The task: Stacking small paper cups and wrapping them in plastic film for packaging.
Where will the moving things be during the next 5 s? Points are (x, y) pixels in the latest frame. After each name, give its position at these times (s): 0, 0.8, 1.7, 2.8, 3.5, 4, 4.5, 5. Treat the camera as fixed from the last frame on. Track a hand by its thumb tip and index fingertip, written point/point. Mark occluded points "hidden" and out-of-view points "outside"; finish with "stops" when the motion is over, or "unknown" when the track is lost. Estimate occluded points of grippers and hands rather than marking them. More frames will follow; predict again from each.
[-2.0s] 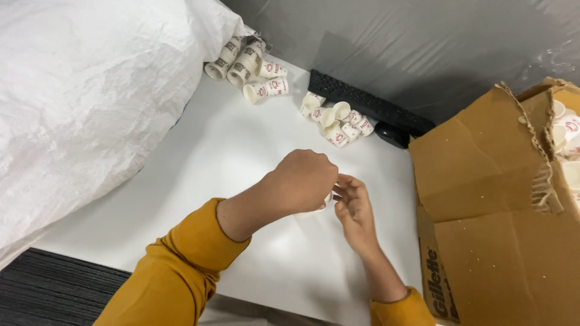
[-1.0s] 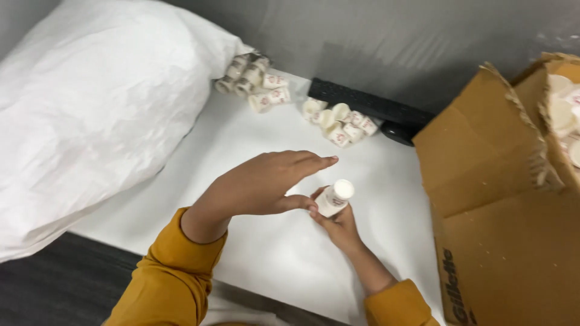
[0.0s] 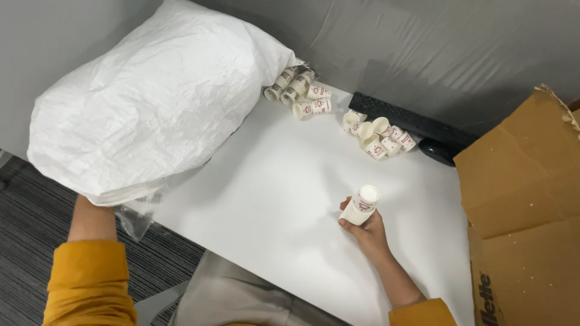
stack of white paper cups: (360, 206) (362, 194) (365, 199) (361, 199) (360, 200) (379, 202) (374, 199) (352, 207)
clear printed plastic sleeve: hidden hidden hidden hidden (39, 243) (331, 160) (344, 187) (324, 178)
left hand: (85, 142)/(88, 127) (87, 182)/(65, 171) (166, 163)/(145, 143) (119, 184)/(91, 168) (7, 275)/(20, 277) (315, 163)/(309, 162) (328, 185)/(325, 180) (322, 187)/(314, 170)
right hand: (341, 221)/(349, 201) (342, 209)/(348, 190) (348, 215)/(356, 195) (343, 215)/(349, 194) (341, 216)/(347, 196) (352, 210)/(362, 199) (352, 209)/(360, 184) (332, 228)/(330, 200)

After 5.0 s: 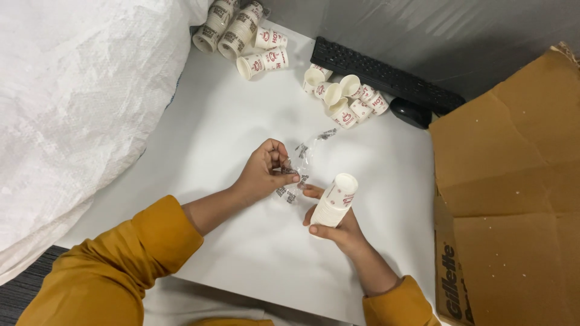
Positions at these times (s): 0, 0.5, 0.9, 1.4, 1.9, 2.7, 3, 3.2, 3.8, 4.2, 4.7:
stack of white paper cups: (333, 203) (328, 209) (335, 202) (326, 210) (333, 201) (330, 202) (329, 204) (335, 202) (348, 188) (357, 187) (351, 186)
clear printed plastic sleeve: (299, 168) (284, 177) (280, 178) (277, 169) (287, 163) (285, 168) (281, 169) (285, 164) (281, 155) (285, 151) (269, 168)
left hand: (297, 178)/(286, 157) (291, 162)/(294, 154) (286, 152)/(279, 156) (278, 144)/(272, 150) (264, 132)/(264, 114) (264, 125)/(267, 124) (267, 140)/(268, 125) (270, 134)/(269, 123) (258, 122)/(240, 119) (245, 108)/(241, 113) (305, 208)/(310, 160)
right hand: (312, 230)/(307, 194) (307, 237)/(304, 208) (310, 229)/(308, 202) (307, 238)/(304, 193) (311, 227)/(310, 193) (310, 229)/(310, 198) (310, 233)/(308, 205) (314, 228)/(315, 195) (325, 211)/(325, 182) (333, 203)/(340, 175) (331, 207)/(327, 181)

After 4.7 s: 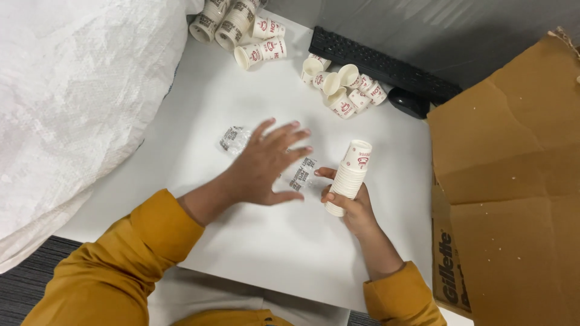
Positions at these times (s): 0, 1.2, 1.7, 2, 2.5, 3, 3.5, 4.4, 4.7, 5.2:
stack of white paper cups: (349, 176) (325, 186) (318, 187) (313, 192) (304, 201) (319, 183) (311, 186) (309, 186) (311, 186) (302, 170)
clear printed plastic sleeve: (267, 158) (246, 154) (242, 157) (250, 159) (250, 157) (278, 129) (272, 147) (303, 153) (307, 168) (298, 163)
left hand: (304, 197)/(310, 148) (287, 182)/(303, 148) (292, 195)/(312, 161) (301, 210)/(318, 168) (306, 233)/(313, 151) (269, 150)/(234, 122) (301, 171)/(302, 148) (315, 198)/(323, 183) (316, 207)/(324, 199) (315, 204)/(321, 198)
right hand: (330, 196)/(325, 172) (330, 199)/(331, 176) (313, 206)/(331, 175) (308, 206)/(320, 177) (304, 213)/(305, 184) (316, 195)/(329, 172) (303, 201)/(327, 174) (308, 203)/(329, 169) (313, 203)/(322, 185) (325, 206)/(336, 211)

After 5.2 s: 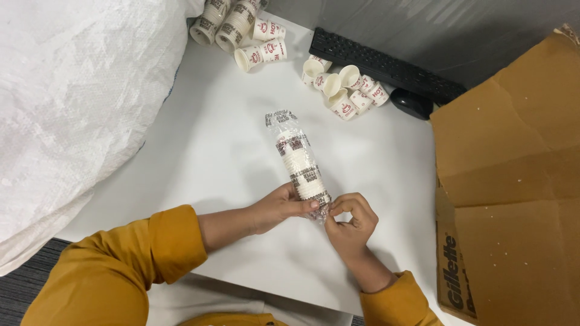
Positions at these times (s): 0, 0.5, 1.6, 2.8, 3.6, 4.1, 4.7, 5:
stack of white paper cups: (303, 170) (314, 184) (294, 164) (306, 182) (295, 163) (313, 177) (312, 168) (319, 158)
clear printed plastic sleeve: (298, 163) (313, 182) (296, 169) (305, 180) (294, 161) (313, 175) (312, 167) (319, 158)
left hand: (316, 204)/(322, 198) (317, 218)/(321, 186) (297, 173)/(302, 161) (312, 202)/(321, 182) (300, 180)/(305, 170) (309, 192)/(319, 189) (306, 193)/(300, 163) (312, 191)/(306, 155)
right hand: (326, 206)/(337, 211) (321, 205)/(336, 194) (314, 218)/(331, 210) (325, 202)/(341, 210) (303, 213)/(309, 190) (316, 212)/(325, 176) (308, 210)/(326, 166) (312, 192)/(333, 154)

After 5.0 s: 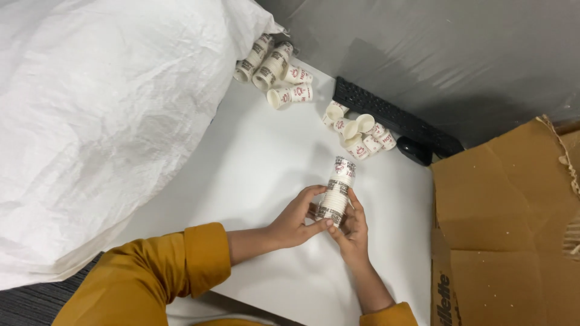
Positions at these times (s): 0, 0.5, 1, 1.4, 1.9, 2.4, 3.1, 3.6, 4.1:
stack of white paper cups: (336, 192) (294, 93) (274, 73) (274, 76) (266, 70) (263, 64) (268, 65) stops
clear printed plastic sleeve: (336, 192) (294, 93) (274, 73) (274, 76) (266, 70) (263, 64) (268, 65) stops
left hand: (330, 222)/(325, 189) (282, 111)/(279, 101) (261, 99)/(259, 84) (262, 99)/(259, 83) (264, 105)/(250, 84) (263, 99)/(248, 82) (263, 101)/(255, 83) (260, 102)/(255, 89) (266, 103)/(264, 91)
right hand: (328, 223)/(349, 190) (284, 122)/(306, 87) (265, 91)/(278, 67) (275, 91)/(282, 71) (265, 93)/(272, 74) (258, 101)/(263, 79) (258, 112)/(266, 79) (261, 110)/(268, 85) (273, 99)/(287, 79)

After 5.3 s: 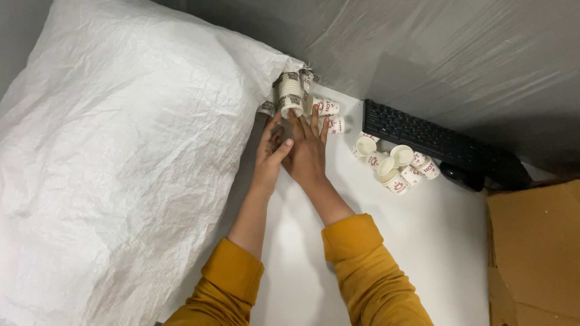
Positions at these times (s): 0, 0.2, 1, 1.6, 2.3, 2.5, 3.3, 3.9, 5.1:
stack of white paper cups: (290, 93) (290, 95) (244, 216) (222, 214) stops
clear printed plastic sleeve: (290, 93) (290, 95) (244, 216) (222, 214) stops
plastic-wrapped cup stack: (268, 105) (269, 108) (220, 237) (227, 207) stops
plastic-wrapped cup stack: (306, 93) (306, 93) (267, 224) (275, 241) stops
small white paper cup with red print: (396, 183) (396, 183) (396, 183) (396, 183) (396, 183) (396, 183) (398, 200) (407, 212) (404, 220)
left hand: (291, 140)/(279, 114) (291, 138)/(278, 114) (237, 264)/(227, 251) (273, 319)/(267, 311) (337, 264)/(327, 240) (391, 232)/(387, 212) (386, 202)/(389, 187) (391, 205)/(393, 196) (397, 215)/(397, 209)
right hand: (280, 146)/(293, 111) (284, 144)/(292, 111) (252, 307)/(249, 266) (335, 276)/(335, 258) (389, 247)/(388, 238) (417, 228)/(414, 224) (398, 220)/(409, 194) (400, 216)/(407, 198) (402, 220)/(410, 198)

